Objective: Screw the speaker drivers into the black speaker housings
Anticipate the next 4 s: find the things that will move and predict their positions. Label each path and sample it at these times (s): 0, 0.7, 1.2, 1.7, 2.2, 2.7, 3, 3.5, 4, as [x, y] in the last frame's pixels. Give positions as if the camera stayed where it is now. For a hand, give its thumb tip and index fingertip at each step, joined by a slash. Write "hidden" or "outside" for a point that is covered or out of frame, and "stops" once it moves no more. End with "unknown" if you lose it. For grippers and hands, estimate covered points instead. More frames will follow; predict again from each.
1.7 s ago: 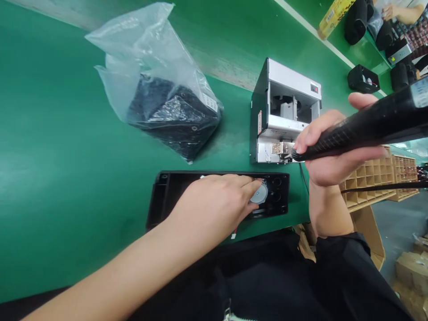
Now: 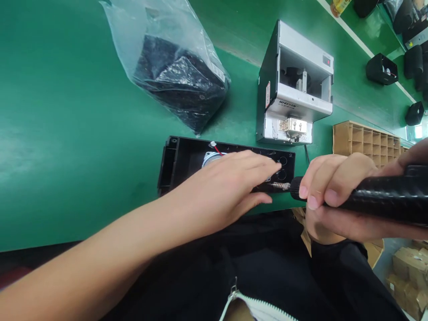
black electric screwdriver: [371, 195] [338, 175] [335, 209] [341, 229] [380, 101] [366, 117] [357, 127] [323, 156] [305, 125]
left hand: [268, 185]/[280, 175] [256, 174]/[256, 177] [253, 175]/[258, 175] [256, 176]/[257, 177] [253, 206]/[247, 187] [238, 195]/[234, 193] [231, 189]/[242, 181] [244, 170]/[249, 178] [237, 194]/[235, 159]
right hand: outside [379, 193]/[339, 151] [300, 221]/[322, 178] [273, 223]/[296, 191] outside/[399, 56] unknown

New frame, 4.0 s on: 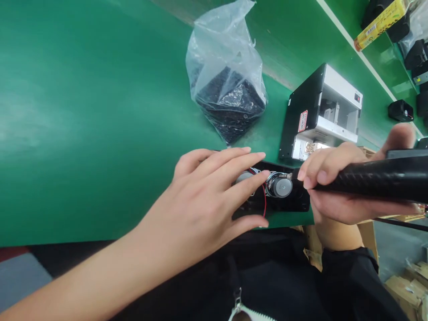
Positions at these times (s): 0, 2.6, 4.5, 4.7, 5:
black electric screwdriver: [374, 178] [415, 149] hidden [378, 243] [362, 227]
black speaker housing with two drivers: [257, 185] [271, 183] [278, 183] stops
left hand: [262, 208]/[266, 175] [260, 195]/[268, 176] [281, 204]/[281, 206] [275, 207]/[283, 190] [266, 200]/[269, 190]
right hand: outside/[386, 149] outside/[391, 102] unknown

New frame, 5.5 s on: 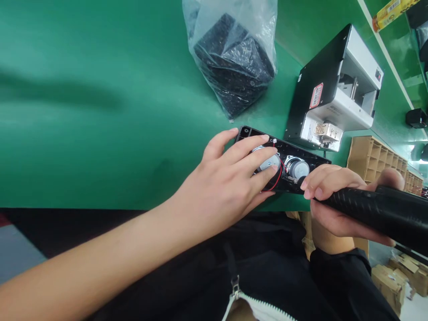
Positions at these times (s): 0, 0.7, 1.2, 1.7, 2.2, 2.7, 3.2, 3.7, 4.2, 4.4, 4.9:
black electric screwdriver: [371, 210] [372, 221] [382, 245] [391, 212] outside outside outside outside outside outside outside
black speaker housing with two drivers: [280, 164] [280, 165] [281, 166] [281, 167] [291, 169] [290, 168] [288, 168] [285, 169] stops
left hand: [273, 182]/[272, 172] [272, 184]/[273, 174] [273, 182]/[275, 174] [265, 183]/[273, 171] [272, 178]/[277, 171] [281, 173]/[276, 168] [276, 171]/[275, 165] [271, 169]/[271, 170] [273, 167]/[273, 166] [270, 169]/[273, 167] [270, 170]/[273, 168]
right hand: [371, 221]/[393, 178] [358, 249]/[375, 183] [313, 220]/[350, 199] [387, 254]/[397, 176] outside outside outside outside outside outside outside/[394, 110]

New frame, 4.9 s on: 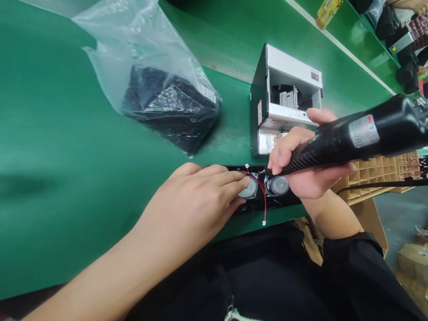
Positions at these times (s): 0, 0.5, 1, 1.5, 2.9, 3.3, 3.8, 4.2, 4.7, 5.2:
black electric screwdriver: [348, 139] [332, 135] [310, 146] [306, 160] [329, 226] [337, 228] [329, 249] [323, 212] [312, 206] [310, 203]
left hand: [241, 192]/[247, 189] [242, 191]/[246, 189] [242, 193]/[247, 188] [242, 192]/[246, 189] [243, 192]/[242, 193] [254, 207]/[252, 202] [259, 206]/[254, 209] [242, 189]/[241, 195] [245, 191]/[237, 202] [242, 191]/[239, 201]
right hand: [351, 164]/[309, 117] [334, 164]/[294, 114] [318, 173]/[268, 136] [313, 190]/[274, 142] outside/[351, 183] outside/[411, 193] unknown

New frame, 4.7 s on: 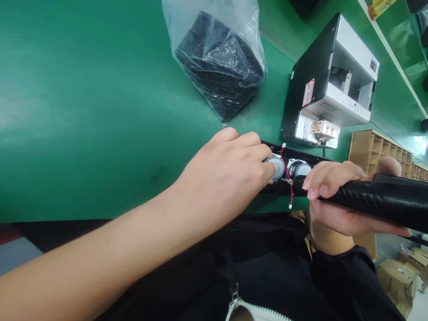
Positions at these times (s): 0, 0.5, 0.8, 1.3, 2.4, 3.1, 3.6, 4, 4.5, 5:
black electric screwdriver: [368, 197] [364, 194] [364, 199] [374, 245] outside hidden hidden hidden hidden hidden
left hand: [270, 170]/[260, 180] [266, 170]/[261, 179] [266, 170]/[259, 182] [266, 168]/[259, 180] [255, 187]/[260, 186] [287, 180]/[286, 179] [284, 177]/[277, 186] [284, 176]/[274, 187] [285, 175]/[270, 185] [262, 188]/[262, 185]
right hand: outside/[388, 163] [419, 218]/[388, 157] outside/[375, 169] [329, 245]/[341, 207] outside/[394, 60] unknown

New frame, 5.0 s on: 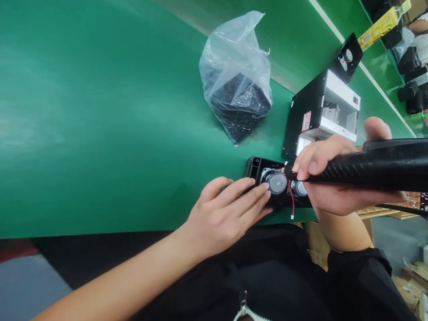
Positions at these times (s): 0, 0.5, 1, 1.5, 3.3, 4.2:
black electric screwdriver: [364, 167] [324, 159] [344, 150] [341, 157] [383, 225] [341, 201]
black speaker housing with two drivers: [284, 183] [281, 183] [281, 182] [280, 183] [291, 189] [287, 187]
left hand: [268, 201]/[268, 198] [268, 201]/[266, 201] [271, 200]/[266, 199] [270, 200]/[265, 200] [274, 212]/[274, 159] [276, 207]/[275, 160]
right hand: outside/[367, 140] [369, 193]/[326, 125] [309, 183]/[271, 124] [336, 199]/[284, 126] outside/[404, 193] [387, 244]/[310, 199]

